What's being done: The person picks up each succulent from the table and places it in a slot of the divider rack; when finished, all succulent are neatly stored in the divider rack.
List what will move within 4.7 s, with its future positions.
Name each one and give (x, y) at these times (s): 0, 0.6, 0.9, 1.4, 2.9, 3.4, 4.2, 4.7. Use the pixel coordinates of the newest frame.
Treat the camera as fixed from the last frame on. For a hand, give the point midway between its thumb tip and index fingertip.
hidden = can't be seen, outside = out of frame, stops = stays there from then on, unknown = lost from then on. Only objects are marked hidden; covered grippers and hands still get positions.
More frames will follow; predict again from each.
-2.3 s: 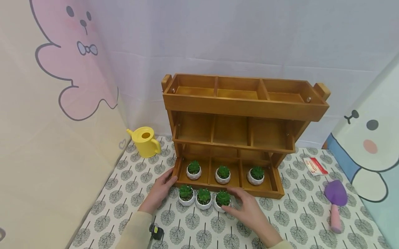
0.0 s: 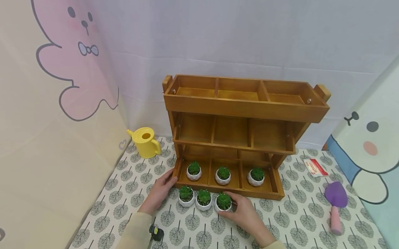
green succulent in white pot: (224, 203) (224, 199) (225, 195) (223, 185) (211, 143) (202, 130) (194, 129) (193, 128)
right hand: (220, 202) (221, 199) (222, 194) (221, 184) (207, 144) (198, 131) (191, 129) (191, 128)

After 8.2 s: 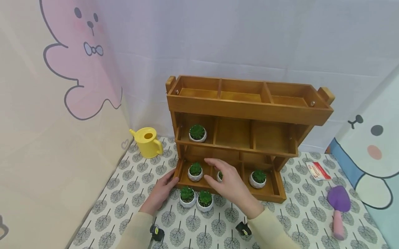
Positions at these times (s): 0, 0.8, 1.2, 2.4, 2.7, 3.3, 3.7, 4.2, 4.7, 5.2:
green succulent in white pot: (205, 201) (205, 201) (205, 200) (205, 200) (204, 200) (205, 201) (207, 200) (213, 192) (221, 180) (228, 165)
right hand: (204, 169) (201, 193) (202, 196) (201, 200) (202, 200) (202, 202) (204, 200) (210, 192) (218, 180) (225, 166)

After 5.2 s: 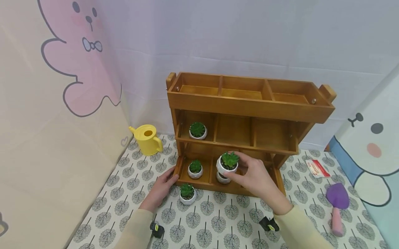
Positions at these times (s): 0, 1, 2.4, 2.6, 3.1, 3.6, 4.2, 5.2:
green succulent in white pot: (228, 163) (239, 135) (235, 132) (236, 133) stops
right hand: (225, 164) (235, 138) (233, 133) (233, 134) (234, 135) (234, 135) (240, 135) (238, 155)

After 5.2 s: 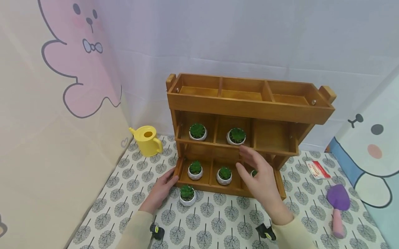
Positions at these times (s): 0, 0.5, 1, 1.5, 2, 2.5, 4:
right hand: (238, 156) (223, 170) (209, 184) (198, 193) (192, 193) (186, 195) (184, 197)

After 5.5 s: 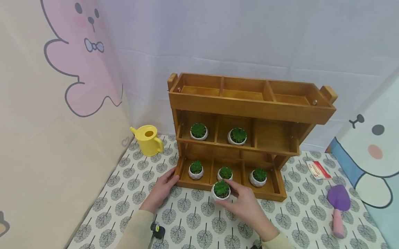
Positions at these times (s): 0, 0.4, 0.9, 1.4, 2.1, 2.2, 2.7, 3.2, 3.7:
green succulent in white pot: (221, 191) (238, 184) (256, 178) (276, 158) (281, 137) (280, 136) (276, 137) stops
right hand: (219, 190) (234, 184) (254, 177) (275, 158) (277, 137) (277, 137) (274, 136) stops

